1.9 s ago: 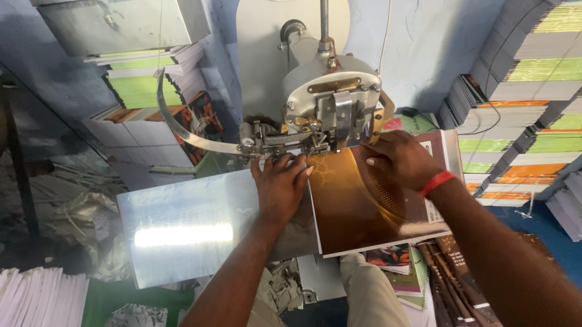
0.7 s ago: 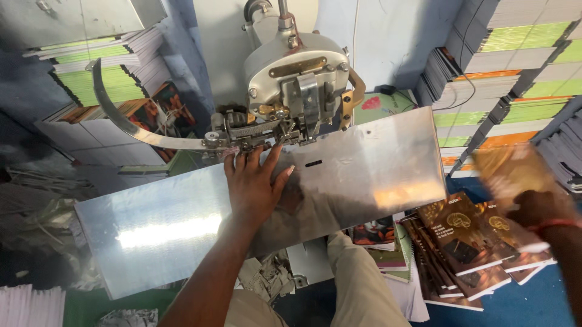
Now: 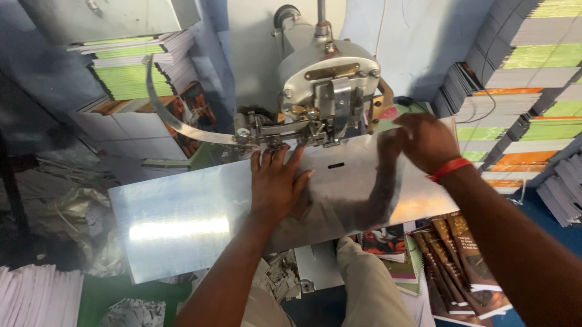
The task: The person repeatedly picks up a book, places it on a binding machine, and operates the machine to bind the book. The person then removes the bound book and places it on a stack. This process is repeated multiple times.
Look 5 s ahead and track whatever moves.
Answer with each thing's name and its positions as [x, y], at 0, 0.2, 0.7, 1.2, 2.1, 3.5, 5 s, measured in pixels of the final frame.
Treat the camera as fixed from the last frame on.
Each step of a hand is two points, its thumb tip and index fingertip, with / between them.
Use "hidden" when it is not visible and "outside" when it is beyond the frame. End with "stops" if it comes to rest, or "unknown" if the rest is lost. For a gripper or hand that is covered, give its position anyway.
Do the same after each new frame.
brown glossy notebook: hidden hidden outside outside outside [151, 225] [235, 220]
left hand: [309, 172]/[300, 145] [278, 180]/[267, 150] [195, 222]/[185, 190] outside outside outside/[127, 309] [100, 272]/[102, 267]
right hand: [397, 130]/[397, 122] [357, 132]/[366, 134] [319, 140]/[331, 147] [220, 190]/[229, 191] [234, 212]/[239, 201] [170, 236]/[161, 216] [288, 222]/[275, 196]

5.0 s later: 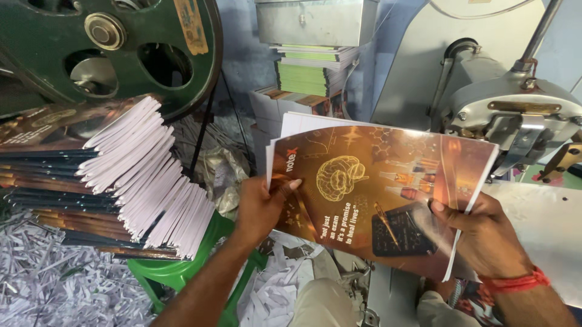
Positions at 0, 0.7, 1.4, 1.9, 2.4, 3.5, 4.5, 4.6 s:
brown glossy notebook: [377, 195] [271, 163] [333, 176] [387, 171] [413, 178] [420, 197] [423, 192] [423, 193]
left hand: [297, 183]/[295, 182] [210, 162]/[209, 166] [290, 137]/[285, 141] [358, 116]/[357, 114] [369, 122]/[366, 123] [360, 155]/[358, 145] [366, 142]/[365, 137] [368, 143]/[369, 138]
right hand: [438, 208]/[432, 182] [361, 232]/[352, 224] [391, 180]/[387, 184] [457, 159]/[461, 159] [492, 154]/[501, 151] [493, 168]/[496, 163] stops

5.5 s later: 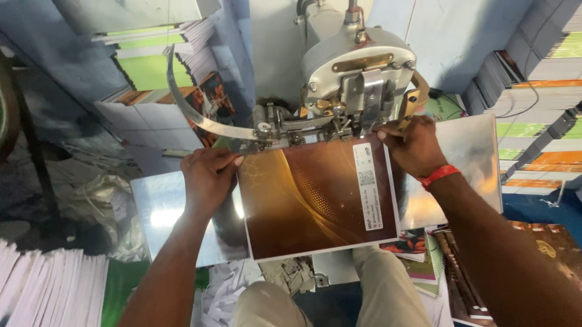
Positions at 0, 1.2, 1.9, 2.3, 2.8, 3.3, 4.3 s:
brown glossy notebook: [318, 198] [362, 190] [371, 192] [409, 182] [416, 176] [420, 181] outside
left hand: [239, 160]/[237, 153] [281, 156]/[280, 149] [294, 157]/[290, 148] [333, 154]/[327, 141] [339, 147]/[333, 139] [345, 153]/[339, 138] [343, 160]/[333, 140]
right hand: [380, 134]/[376, 131] [426, 126]/[425, 124] [437, 124]/[434, 121] [400, 145]/[392, 128] [410, 142]/[405, 133] [419, 153]/[423, 131] outside

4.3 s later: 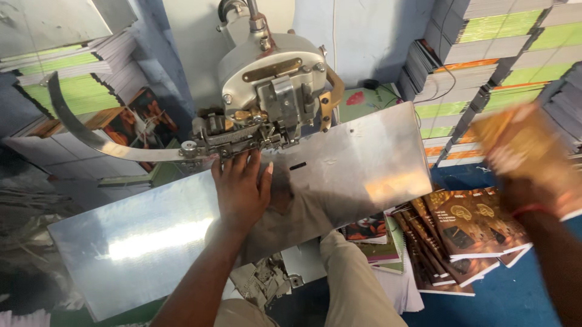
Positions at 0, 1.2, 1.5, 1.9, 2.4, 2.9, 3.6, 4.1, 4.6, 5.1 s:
brown glossy notebook: hidden outside outside outside outside outside [74, 286] [170, 256] [169, 254] outside
left hand: [270, 168]/[257, 150] [131, 278]/[128, 242] outside outside outside outside outside outside outside outside
right hand: [496, 172]/[501, 168] [306, 146]/[310, 139] unknown

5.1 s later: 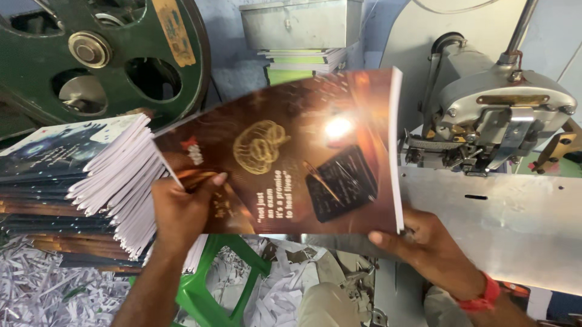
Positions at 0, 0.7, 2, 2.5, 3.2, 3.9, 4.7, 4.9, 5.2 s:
brown glossy notebook: [286, 159] [297, 196] [334, 191] [339, 203] [343, 208] [333, 202] [329, 192] stops
left hand: [222, 178]/[219, 178] [250, 167]/[245, 164] [278, 146]/[275, 145] [276, 228]/[274, 233] [275, 237]/[278, 233] [264, 232]/[264, 226] [274, 154]/[268, 145] stops
right hand: [373, 236]/[364, 224] [351, 193]/[348, 194] [402, 178]/[410, 171] [410, 201]/[412, 193] [404, 202]/[402, 195] [318, 172]/[319, 149] [313, 163]/[315, 143] stops

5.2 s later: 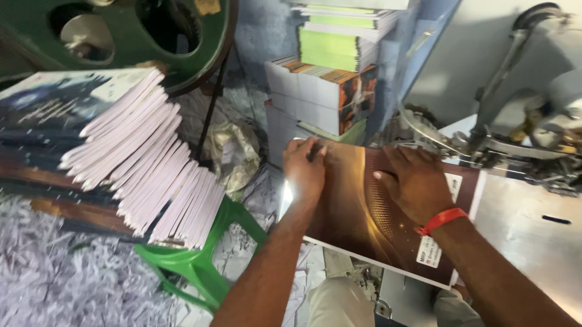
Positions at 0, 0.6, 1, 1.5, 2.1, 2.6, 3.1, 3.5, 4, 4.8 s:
brown glossy notebook: [388, 211] [417, 223] [475, 238] [550, 261] [567, 261] [566, 265] outside outside outside outside
left hand: [321, 149]/[314, 139] [386, 167]/[386, 155] [439, 179]/[438, 165] [501, 194]/[496, 174] [516, 194]/[511, 173] [514, 198]/[510, 179] [490, 184]/[492, 174] [513, 191]/[513, 177] [516, 191]/[517, 178] [571, 210]/[570, 190]
right hand: [374, 176]/[383, 147] [426, 199]/[447, 167] [532, 222]/[561, 198] outside outside outside outside outside outside outside

